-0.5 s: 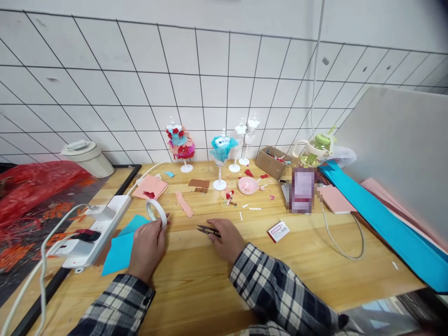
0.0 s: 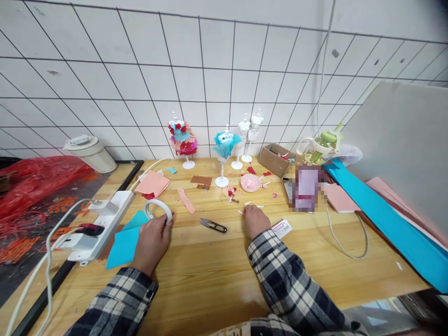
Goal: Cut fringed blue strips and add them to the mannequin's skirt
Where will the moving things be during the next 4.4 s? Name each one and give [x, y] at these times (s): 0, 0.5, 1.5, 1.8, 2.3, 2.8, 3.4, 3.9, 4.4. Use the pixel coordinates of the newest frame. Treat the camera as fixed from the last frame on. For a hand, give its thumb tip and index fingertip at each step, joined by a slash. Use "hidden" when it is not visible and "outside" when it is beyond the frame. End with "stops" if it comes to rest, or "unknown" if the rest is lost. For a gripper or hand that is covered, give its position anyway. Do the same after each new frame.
white tape roll: [159, 212] [160, 212] [187, 234] [193, 242] [186, 231] [191, 245] [200, 243] [205, 253] [199, 245]
small red paper scrap: [148, 195] [148, 195] [148, 195] [211, 232] [234, 201] stops
left hand: [172, 222]/[173, 217] [173, 222]/[174, 217] [185, 253]/[193, 244] [179, 255]/[188, 258] [183, 245]/[190, 238] [187, 260]/[198, 254] [193, 265]/[206, 259] [198, 266]/[202, 270] [203, 259]/[208, 256]
right hand: [248, 213]/[246, 213] [231, 217]/[226, 201] [215, 231]/[213, 211] [215, 232]/[203, 225] [214, 231]/[212, 209] [203, 257]/[190, 238] [221, 234]/[209, 215] [206, 243]/[204, 227] [206, 244]/[202, 234]

